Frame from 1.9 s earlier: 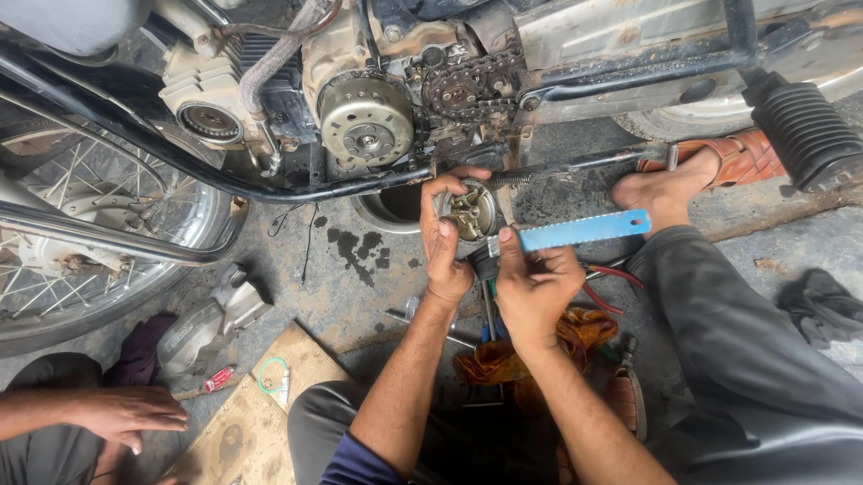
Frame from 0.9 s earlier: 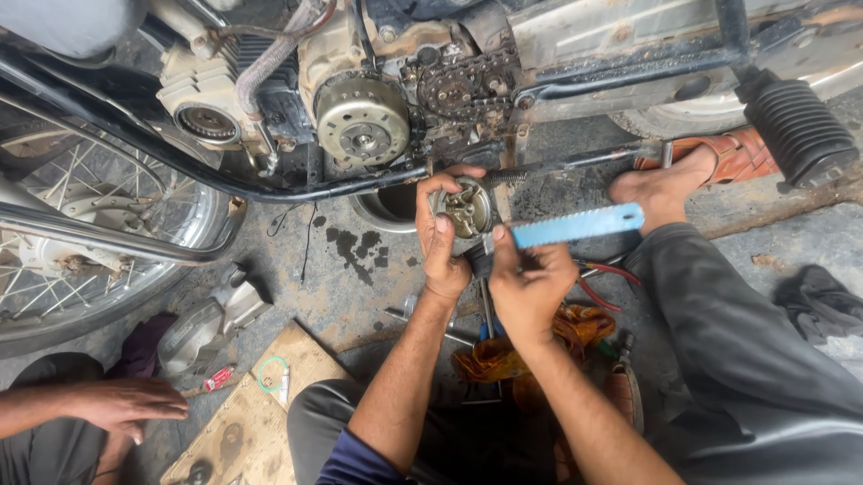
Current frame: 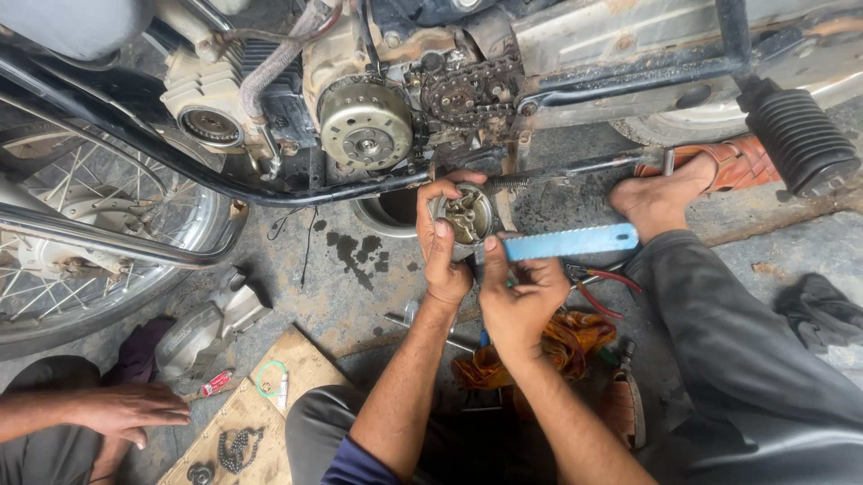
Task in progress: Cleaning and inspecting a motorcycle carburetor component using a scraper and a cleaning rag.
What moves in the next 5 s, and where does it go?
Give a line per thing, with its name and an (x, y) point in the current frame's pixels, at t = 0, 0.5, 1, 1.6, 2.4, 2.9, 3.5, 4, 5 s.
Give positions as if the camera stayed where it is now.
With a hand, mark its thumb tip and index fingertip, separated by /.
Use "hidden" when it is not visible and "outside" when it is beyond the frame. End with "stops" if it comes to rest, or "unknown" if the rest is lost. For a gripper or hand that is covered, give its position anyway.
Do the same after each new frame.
round silver metal engine cover: (464, 214) (463, 216) (463, 215) (457, 221) (462, 229) stops
blue hacksaw blade scraper: (562, 244) (555, 245) (563, 236) (520, 325) (499, 335) (501, 336) (507, 323) (509, 309) (497, 338)
left hand: (443, 220)/(458, 194) (444, 222)/(458, 196) (444, 218)/(459, 193) (400, 208)/(459, 191) (444, 220)/(463, 199) (442, 223)/(458, 199) (444, 228)/(463, 204) (444, 226)/(462, 203) (447, 221)/(461, 200)
right hand: (493, 242)/(502, 244) (488, 248)/(494, 247) (494, 241)/(503, 238) (495, 289)/(489, 262) (484, 280)/(478, 263) (486, 278)/(480, 263) (496, 277)/(487, 260) (501, 266)/(492, 252) (487, 283)/(482, 271)

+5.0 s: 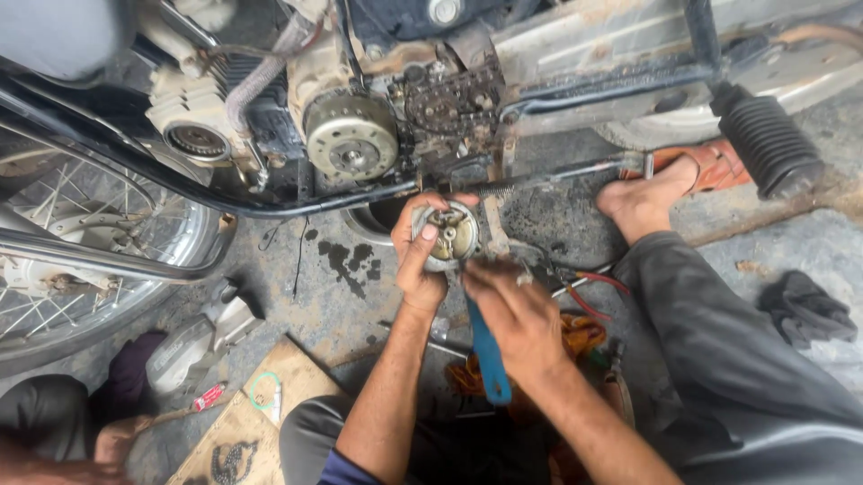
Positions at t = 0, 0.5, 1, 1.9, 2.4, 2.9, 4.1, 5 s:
blue hacksaw blade scraper: (484, 342) (480, 342) (487, 323) (563, 220) (554, 237) (540, 233) stops
left hand: (432, 228)/(445, 208) (431, 228)/(444, 205) (427, 228)/(446, 205) (407, 200)/(468, 208) (424, 200)/(469, 208) (431, 213)/(469, 203) (429, 214)/(463, 199) (429, 210)/(463, 199)
right hand: (474, 289)/(468, 276) (476, 291)/(468, 272) (477, 296)/(477, 259) (497, 242)/(503, 235) (489, 255)/(496, 252) (478, 262)/(484, 259) (482, 251)/(484, 245) (476, 249)/(482, 254)

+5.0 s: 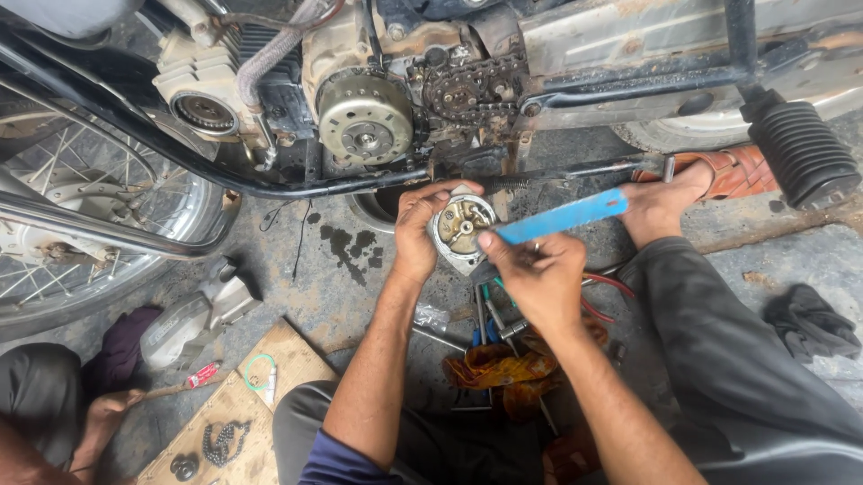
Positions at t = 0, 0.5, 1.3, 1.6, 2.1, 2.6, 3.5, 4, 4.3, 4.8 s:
blue hacksaw blade scraper: (557, 220) (553, 228) (542, 239) (551, 237) (554, 253) (546, 255) (556, 247) (558, 247) (552, 251) (541, 253)
left hand: (441, 197)/(476, 188) (441, 199)/(478, 189) (440, 199)/(477, 190) (439, 200)/(474, 189) (438, 198)/(474, 187) (436, 199)/(473, 188) (437, 199)/(474, 188) (436, 201)/(473, 189) (434, 201)/(472, 188) (438, 201)/(458, 196)
right hand: (487, 240)/(492, 244) (486, 244)/(490, 245) (477, 247)/(488, 245) (480, 242)/(487, 236) (483, 243)/(491, 239) (475, 246)/(483, 238) (485, 246)/(493, 247) (489, 246)/(497, 253) (482, 244)/(490, 238) (469, 246)/(490, 223)

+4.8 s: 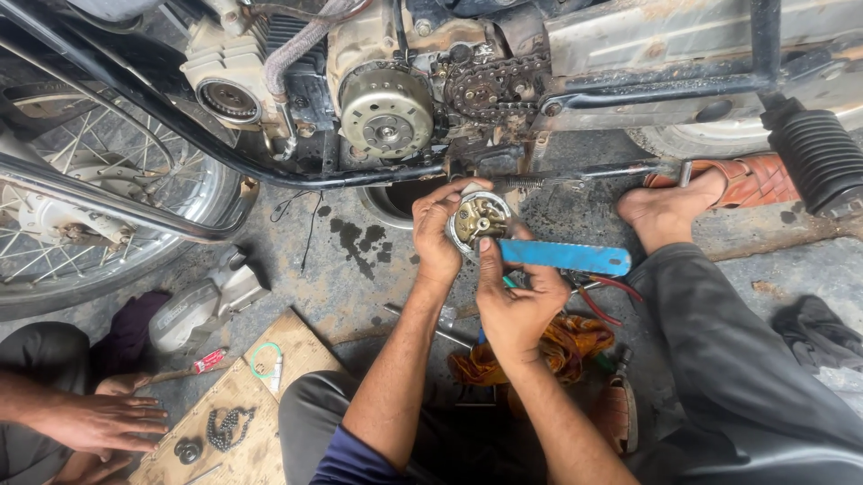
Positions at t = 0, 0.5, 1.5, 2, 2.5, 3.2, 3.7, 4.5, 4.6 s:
blue hacksaw blade scraper: (557, 256) (557, 282) (551, 283) (550, 287) (549, 289) (548, 288) (548, 286) (556, 284) (557, 284)
right hand: (485, 246)/(506, 224) (489, 248)/(507, 244) stops

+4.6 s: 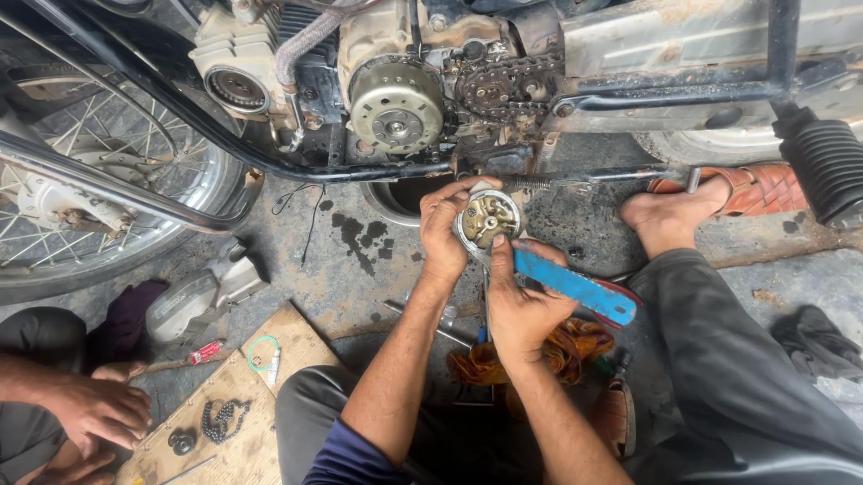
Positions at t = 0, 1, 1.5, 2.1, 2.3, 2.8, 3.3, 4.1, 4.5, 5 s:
round silver metal engine cover: (488, 222) (490, 222) (489, 224) (489, 233) (490, 240) (486, 236) (498, 254) stops
blue hacksaw blade scraper: (569, 283) (569, 277) (572, 278) (632, 277) (579, 317) (598, 331) (570, 216) (549, 216) (552, 218) (563, 213)
left hand: (461, 199)/(489, 190) (463, 197)/(494, 192) (460, 197)/(496, 187) (469, 201)/(507, 193) (473, 207)/(510, 202) (446, 165)/(513, 201) (453, 179)/(518, 211) (459, 189)/(517, 209) stops
right hand: (497, 245)/(517, 243) (497, 244)/(514, 241) (502, 240)/(520, 239) (557, 250)/(573, 238) (533, 271)/(538, 253) (546, 284)/(546, 266) (494, 229)/(501, 224) (478, 238)/(488, 234) (478, 234)/(487, 228) (487, 233)/(499, 238)

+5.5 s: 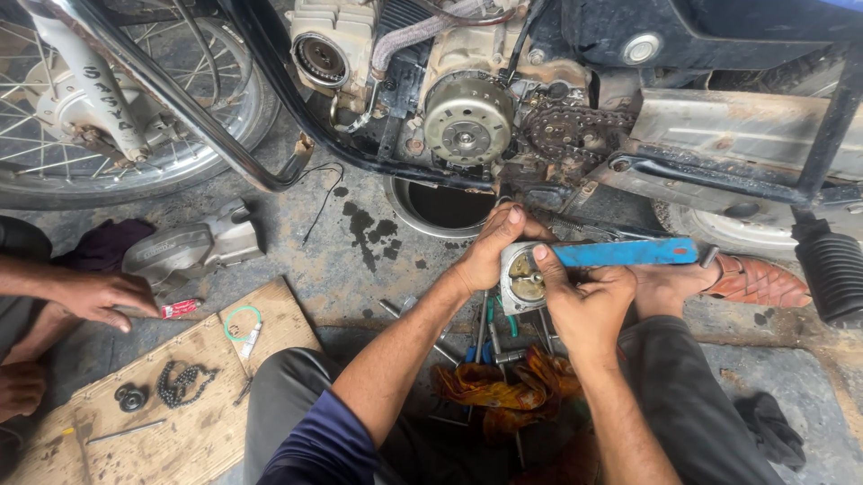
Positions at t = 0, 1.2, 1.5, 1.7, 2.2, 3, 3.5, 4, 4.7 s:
blue hacksaw blade scraper: (619, 253) (614, 254) (602, 258) (601, 260) (592, 258) (603, 253) (598, 264) (591, 265) (684, 292)
right hand: (540, 250)/(548, 256) (535, 248)/(543, 250) (528, 255)/(536, 255) (525, 256)/(533, 254) (520, 261)/(529, 256) (528, 252)/(536, 259) (524, 256)/(531, 254) (518, 261)/(525, 257) (594, 257)/(605, 263)

